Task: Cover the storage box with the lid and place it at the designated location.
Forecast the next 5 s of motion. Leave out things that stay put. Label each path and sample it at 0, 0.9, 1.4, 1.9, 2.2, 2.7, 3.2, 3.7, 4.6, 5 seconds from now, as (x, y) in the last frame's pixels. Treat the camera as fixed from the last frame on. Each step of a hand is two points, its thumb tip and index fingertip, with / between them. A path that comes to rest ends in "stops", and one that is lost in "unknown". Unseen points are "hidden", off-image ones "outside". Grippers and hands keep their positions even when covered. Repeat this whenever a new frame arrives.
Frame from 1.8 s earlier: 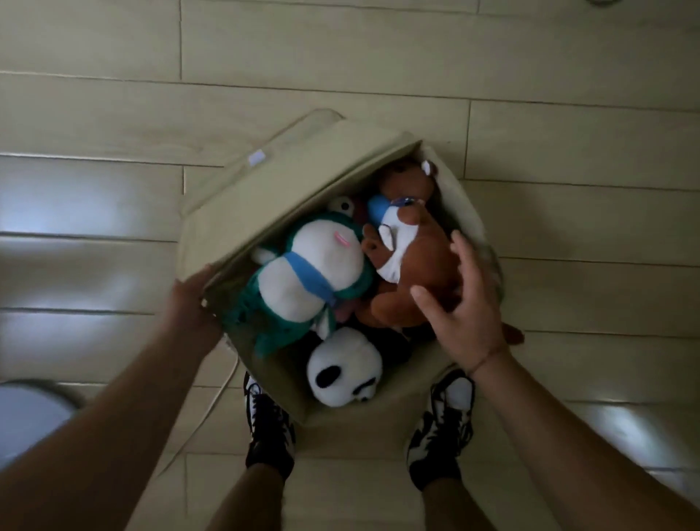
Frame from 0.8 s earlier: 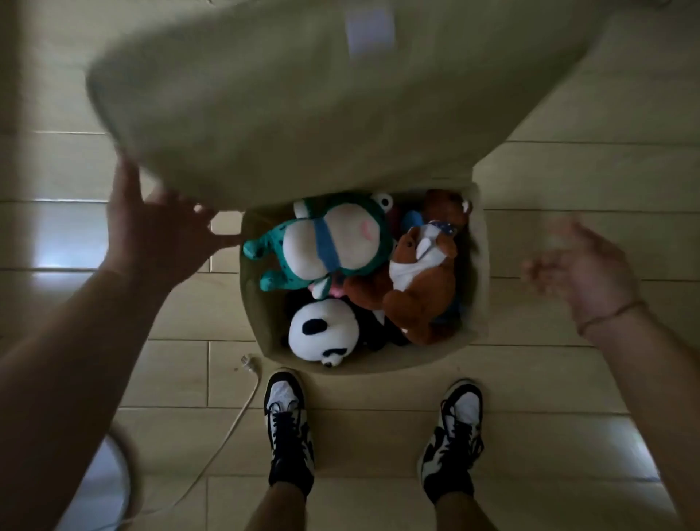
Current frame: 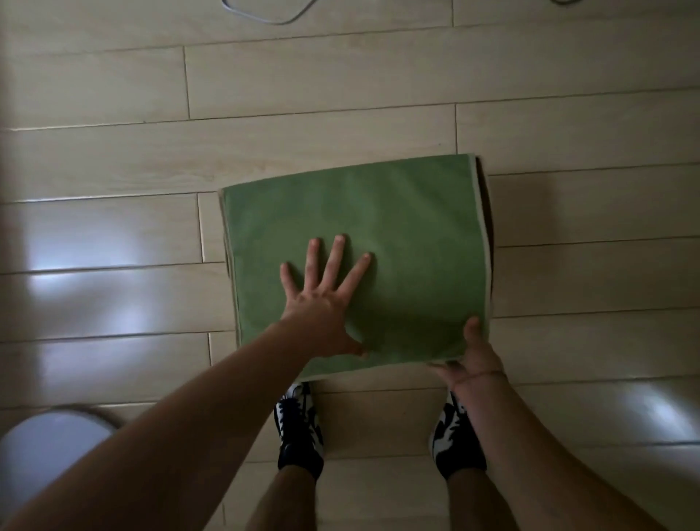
green fabric storage box: (359, 263) (359, 258) (356, 254) (345, 253) (350, 254) (347, 248) (349, 254) (352, 253) (341, 255) (213, 240)
left hand: (370, 354)/(366, 251) (365, 359)/(373, 286) (350, 337)/(310, 265) (310, 290)/(243, 229) (306, 283)/(227, 243) (293, 264)/(223, 234) (291, 275)/(229, 247) (265, 264)/(226, 244) (230, 277)/(199, 252) (133, 250)/(89, 229)
right hand: (461, 310)/(451, 321) (462, 266)/(528, 247) (425, 263)/(467, 242) (412, 254)/(474, 212) (414, 252)/(477, 229) (418, 243)/(474, 217) (427, 251)/(468, 237) (451, 240)/(475, 233) (460, 234)/(468, 239) (354, 188)/(418, 136)

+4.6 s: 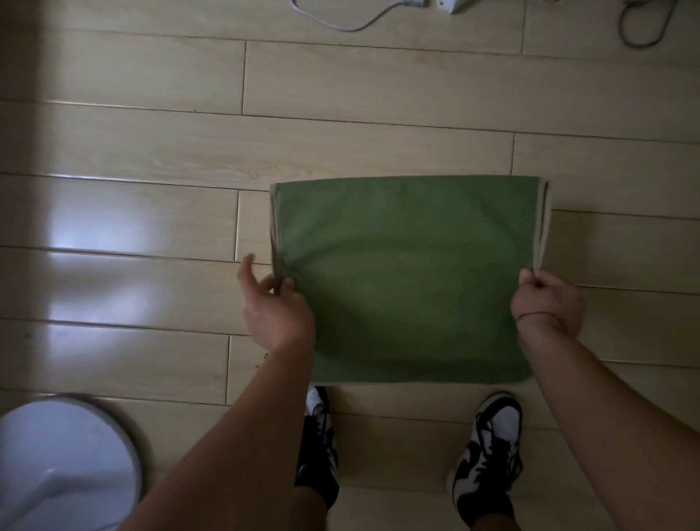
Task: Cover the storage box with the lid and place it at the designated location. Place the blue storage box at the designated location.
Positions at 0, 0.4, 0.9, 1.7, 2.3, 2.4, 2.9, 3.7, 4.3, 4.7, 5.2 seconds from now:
green fabric storage box: (408, 278) (326, 259) hidden outside outside outside outside hidden hidden hidden hidden
left hand: (282, 286)/(254, 256) (215, 254)/(165, 223) unknown
right hand: (528, 270)/(532, 276) (478, 218)/(552, 169) outside outside outside outside outside unknown

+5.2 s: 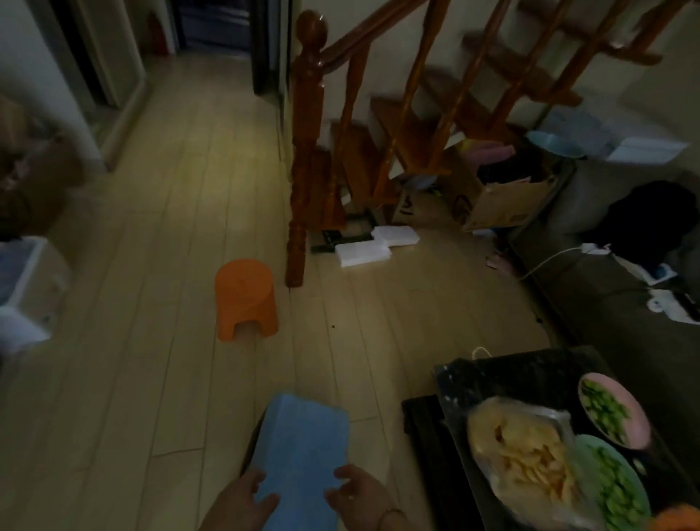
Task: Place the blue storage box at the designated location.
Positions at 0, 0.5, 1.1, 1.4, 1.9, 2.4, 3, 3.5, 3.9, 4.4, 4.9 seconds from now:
blue fabric storage box: (301, 462) (298, 488) (302, 486) (301, 477) (281, 487) (260, 472) (262, 459) (264, 461) (216, 504) outside hidden
left hand: (283, 491)/(269, 470) (285, 442)/(269, 442) (271, 461)/(230, 463) (257, 460)/(235, 464) (230, 492)/(234, 506) (237, 486)/(162, 518) (191, 495)/(147, 504) (180, 470)/(163, 493) outside unknown
right hand: (323, 493)/(332, 478) (295, 422)/(302, 406) (292, 452)/(294, 423) (285, 467)/(281, 429) (270, 452)/(280, 420) (277, 425)/(315, 411) (273, 417)/(297, 408) (271, 418)/(293, 417) (195, 431)/(222, 409) outside unknown

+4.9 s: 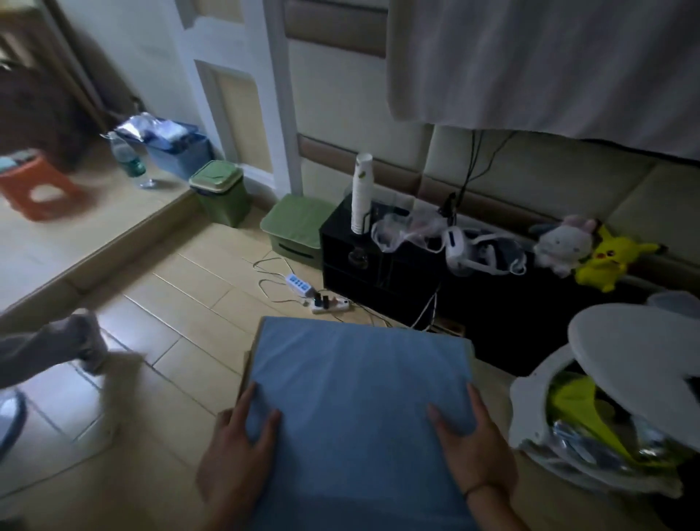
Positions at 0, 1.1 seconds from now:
blue fabric storage box: (359, 427) (247, 132)
left hand: (277, 405)/(254, 378) (214, 125)/(203, 119)
right hand: (429, 400)/(469, 376) (273, 124)/(300, 136)

